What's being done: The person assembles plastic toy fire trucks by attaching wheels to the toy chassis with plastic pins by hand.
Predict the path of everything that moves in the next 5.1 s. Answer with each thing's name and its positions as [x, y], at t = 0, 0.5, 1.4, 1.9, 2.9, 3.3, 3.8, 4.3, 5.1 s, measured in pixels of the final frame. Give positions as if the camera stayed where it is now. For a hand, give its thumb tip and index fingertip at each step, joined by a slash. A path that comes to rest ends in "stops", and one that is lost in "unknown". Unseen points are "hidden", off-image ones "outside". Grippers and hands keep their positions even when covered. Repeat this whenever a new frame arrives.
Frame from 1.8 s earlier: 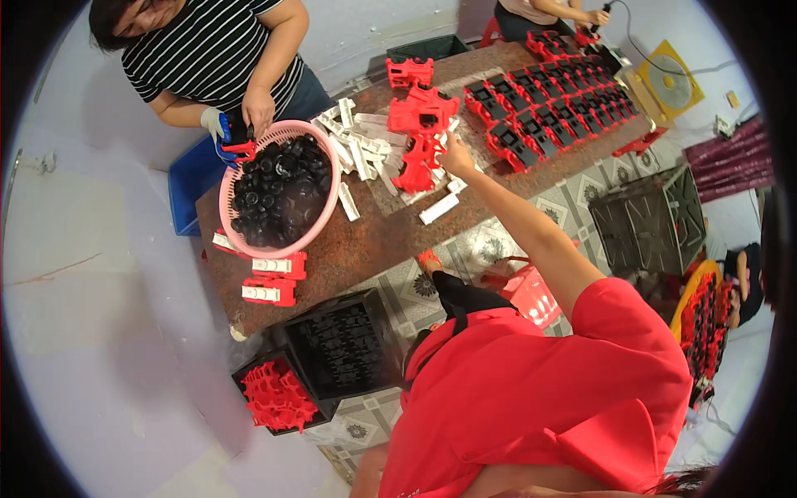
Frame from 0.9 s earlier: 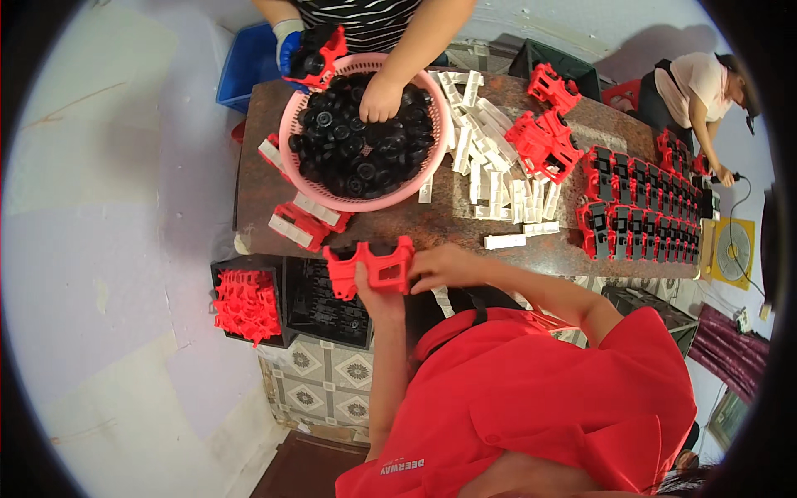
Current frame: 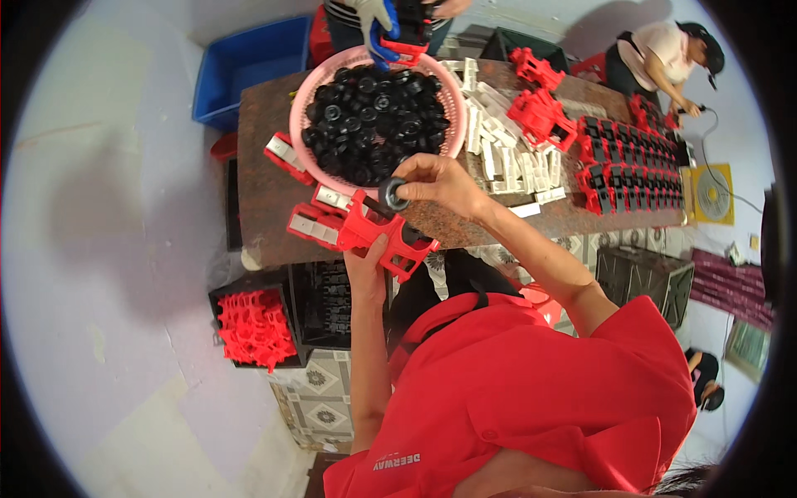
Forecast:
red toy truck chassis: [386, 237] [419, 245] [424, 275] [426, 263] [396, 229] [413, 211] [406, 229] [426, 285] [414, 244]
black toy wheel: [394, 194] [423, 216] [414, 241] [416, 227] [377, 205] [396, 183] [391, 207] [398, 211] [408, 217]
black toy wheel: hidden hidden hidden hidden [423, 204] [437, 205] [435, 221] [438, 227] [443, 237]
left hand: [383, 235]/[364, 215] [423, 242]/[380, 218] [410, 261]/[358, 277] [423, 254]/[365, 255] [373, 213]/[349, 214] [397, 204]/[363, 202] [440, 234]/[365, 241] [329, 302]/[370, 235] [407, 234]/[372, 230]
right hand: [400, 193]/[396, 181] [421, 232]/[409, 199] [407, 249]/[393, 227] [409, 248]/[395, 220] [430, 197]/[420, 185] [443, 199]/[421, 189] [446, 227]/[409, 209] [469, 267]/[420, 248] [406, 158]/[402, 145]

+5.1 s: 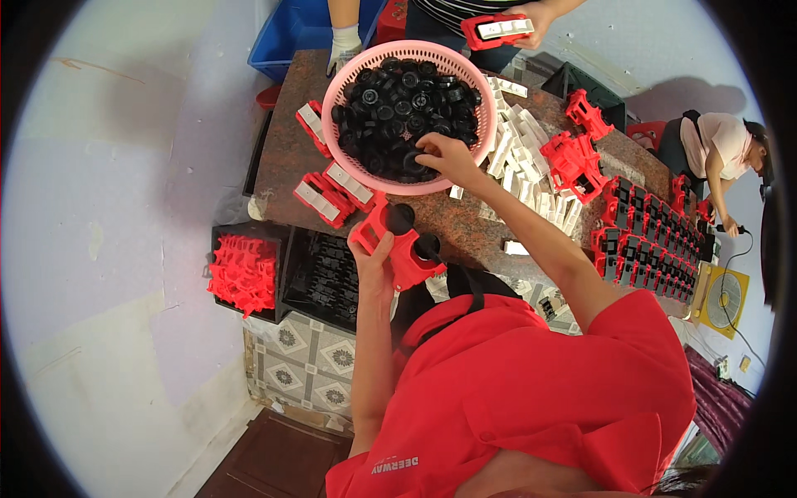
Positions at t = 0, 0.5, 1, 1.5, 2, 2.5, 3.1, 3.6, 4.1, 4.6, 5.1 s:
red toy truck chassis: [397, 244] [411, 250] [415, 269] [417, 267] [414, 264] [386, 249] [401, 229] [429, 204] [414, 113] stops
red toy truck chassis: [573, 168] [573, 168] [573, 168] [573, 168] [573, 168] [573, 168] [573, 168] [573, 168] [569, 168] [391, 223] [403, 224]
black toy wheel: [427, 247] [442, 257] hidden hidden hidden [415, 234] hidden hidden hidden hidden hidden
black toy wheel: [416, 162] [416, 231] [423, 254] [421, 250] [414, 244] [369, 221] [396, 202] [425, 181] hidden hidden hidden
black toy wheel: hidden hidden hidden hidden hidden [436, 134] [428, 236] [451, 215] hidden hidden hidden
left hand: [391, 233]/[364, 219] [405, 248]/[375, 215] [430, 280]/[380, 232] [422, 260]/[385, 236] [412, 251]/[382, 239] [367, 227]/[356, 214] [386, 211]/[366, 197] [442, 219]/[433, 192] [427, 133]/[377, 120] [396, 219]/[393, 203] [402, 221]/[386, 202]
right hand: [419, 160]/[420, 147] [419, 224]/[406, 192] [427, 252]/[403, 219] [425, 249]/[404, 220] [411, 199]/[399, 186] [438, 132]/[438, 122] [427, 237]/[422, 208] [447, 221]/[453, 188] [584, 192]/[593, 175] [460, 187]/[464, 167] [458, 147]/[451, 129]

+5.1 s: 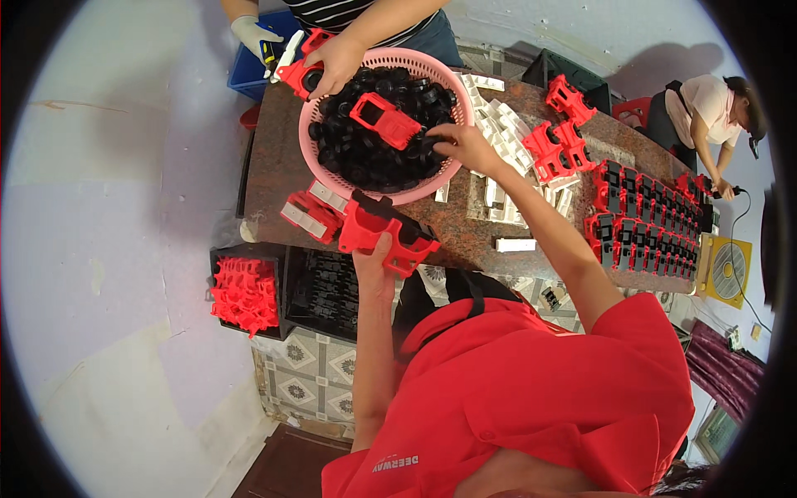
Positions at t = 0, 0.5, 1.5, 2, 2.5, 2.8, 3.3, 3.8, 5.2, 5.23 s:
red toy truck chassis: [387, 235] [410, 245] [384, 237] [395, 228] [399, 238] [415, 247] [420, 256] [405, 241] stops
black toy wheel: [436, 146] [416, 228] [362, 209] [385, 196] [391, 212] [408, 218] [436, 228] [407, 209] hidden hidden
black toy wheel: hidden hidden hidden [420, 226] [426, 244] [436, 253] [451, 267] [432, 238] stops
left hand: [385, 233]/[369, 215] [420, 250]/[400, 217] [355, 217]/[365, 207] [382, 203]/[373, 192] [422, 250]/[372, 222] [324, 267]/[337, 222] [404, 271]/[388, 221] [395, 231]/[366, 213] [385, 224]/[374, 212] [385, 224]/[371, 213]
right hand: [436, 152]/[427, 134] [424, 229]/[415, 199] [437, 176]/[429, 161] [437, 234]/[418, 220] [430, 244]/[408, 217] [453, 272]/[417, 219] [427, 134]/[432, 126] [431, 133]/[433, 121] [420, 101]/[428, 94] [425, 101]/[432, 93]

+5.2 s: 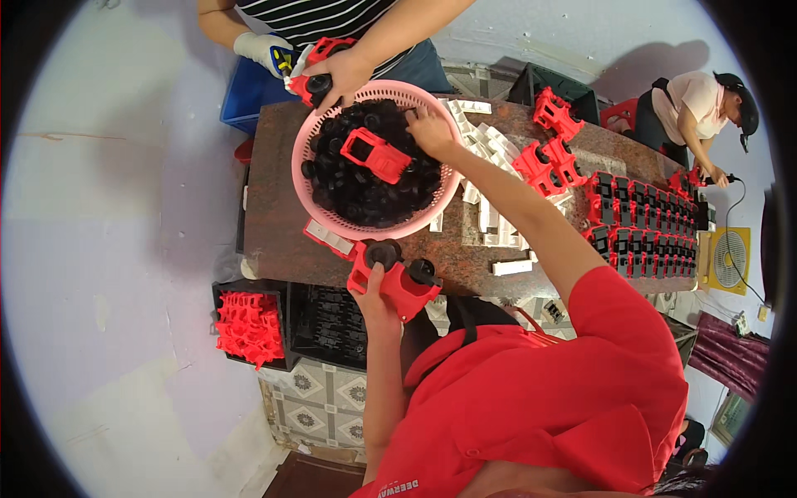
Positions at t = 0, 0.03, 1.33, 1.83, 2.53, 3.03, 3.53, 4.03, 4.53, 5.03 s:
red toy truck chassis: [394, 278] [393, 278] [375, 267] [298, 281] [305, 265] [315, 245] stops
red toy truck chassis: [537, 171] [537, 171] [537, 171] [537, 171] [540, 175] [366, 286] [345, 294] [373, 280] [377, 295] [376, 296]
black toy wheel: [381, 255] [379, 255] [369, 244] hidden hidden hidden hidden hidden hidden hidden
black toy wheel: hidden hidden hidden hidden hidden hidden [358, 214] [378, 251] [383, 275] [386, 278]
left hand: [377, 264]/[366, 252] [377, 264]/[363, 253] [391, 269]/[339, 259] [296, 281]/[278, 284] [304, 259]/[288, 259] [370, 286]/[346, 267] [333, 291]/[325, 275] [372, 277]/[351, 253] [383, 286]/[337, 276] [385, 289]/[337, 275]
right hand: [402, 135]/[409, 128] [407, 135]/[413, 126] [407, 268]/[389, 240] [397, 244]/[403, 203] [532, 202]/[563, 175] [394, 293]/[386, 257] [361, 213]/[360, 203] [379, 246]/[380, 235] [387, 276]/[390, 263] [386, 275]/[381, 252]

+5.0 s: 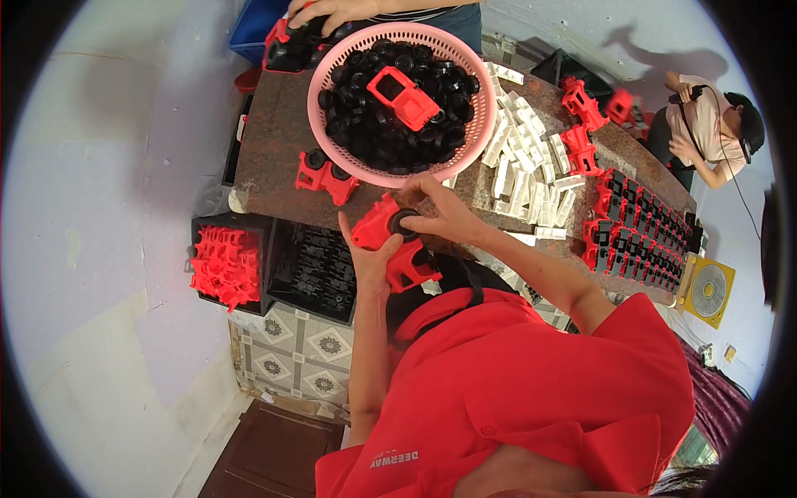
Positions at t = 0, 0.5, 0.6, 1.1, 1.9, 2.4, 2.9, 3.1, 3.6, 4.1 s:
red toy truck chassis: [394, 243] [405, 250] [401, 251] [359, 228] [389, 220] [391, 266] [394, 238] [391, 231] [408, 241] [377, 232]
black toy wheel: [405, 224] [406, 227] [398, 225] [340, 202] [376, 198] [386, 202] [397, 205] [387, 203] hidden hidden
black toy wheel: hidden hidden hidden [391, 142] [416, 225] [421, 230] [427, 235] [419, 225] [435, 240] [404, 224]
black toy wheel: hidden hidden hidden hidden hidden hidden [409, 134] [407, 159] [410, 219] [366, 208]
left hand: [403, 236]/[345, 214] [408, 246]/[348, 225] [399, 242]/[346, 229] [345, 213]/[314, 214] [415, 232]/[354, 207] [295, 275]/[338, 217] [376, 234]/[360, 207] [385, 221]/[356, 211] [407, 232]/[372, 218] [361, 221]/[338, 221]
right hand: [406, 222]/[404, 196] [396, 230]/[380, 202] [387, 226]/[375, 204] [393, 160]/[383, 139] [411, 222]/[396, 181] [431, 279]/[392, 238] [408, 146]/[408, 128] [415, 156]/[408, 141] [417, 219]/[396, 188] [376, 119]/[391, 112]

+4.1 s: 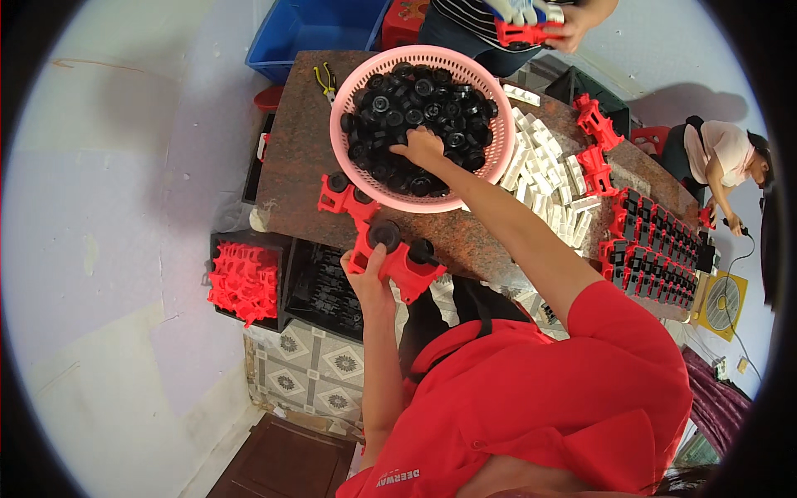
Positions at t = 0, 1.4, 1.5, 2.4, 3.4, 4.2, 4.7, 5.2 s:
red toy truck chassis: [395, 259] [377, 258] [378, 258] [384, 251] [325, 209] [342, 199] stops
red toy truck chassis: [596, 172] [596, 172] [596, 172] [596, 172] [589, 188] [382, 221] [398, 224] [426, 226]
black toy wheel: [384, 235] [367, 229] [367, 228] [372, 229] hidden hidden hidden hidden
black toy wheel: hidden hidden hidden hidden hidden hidden [426, 179] [436, 210]
left hand: [379, 248]/[356, 248] [367, 238]/[340, 242] [366, 238]/[340, 241] [395, 258]/[348, 234] [326, 201]/[318, 203] [367, 216]/[362, 201] [389, 216]/[380, 201] [424, 227]/[402, 200]
right hand: [391, 145]/[405, 137] [416, 245]/[404, 229] [416, 235]/[406, 221] [407, 258]/[406, 225] [569, 214]/[597, 205] [410, 169]/[411, 169] [430, 174]/[425, 160] [439, 211]/[437, 192]

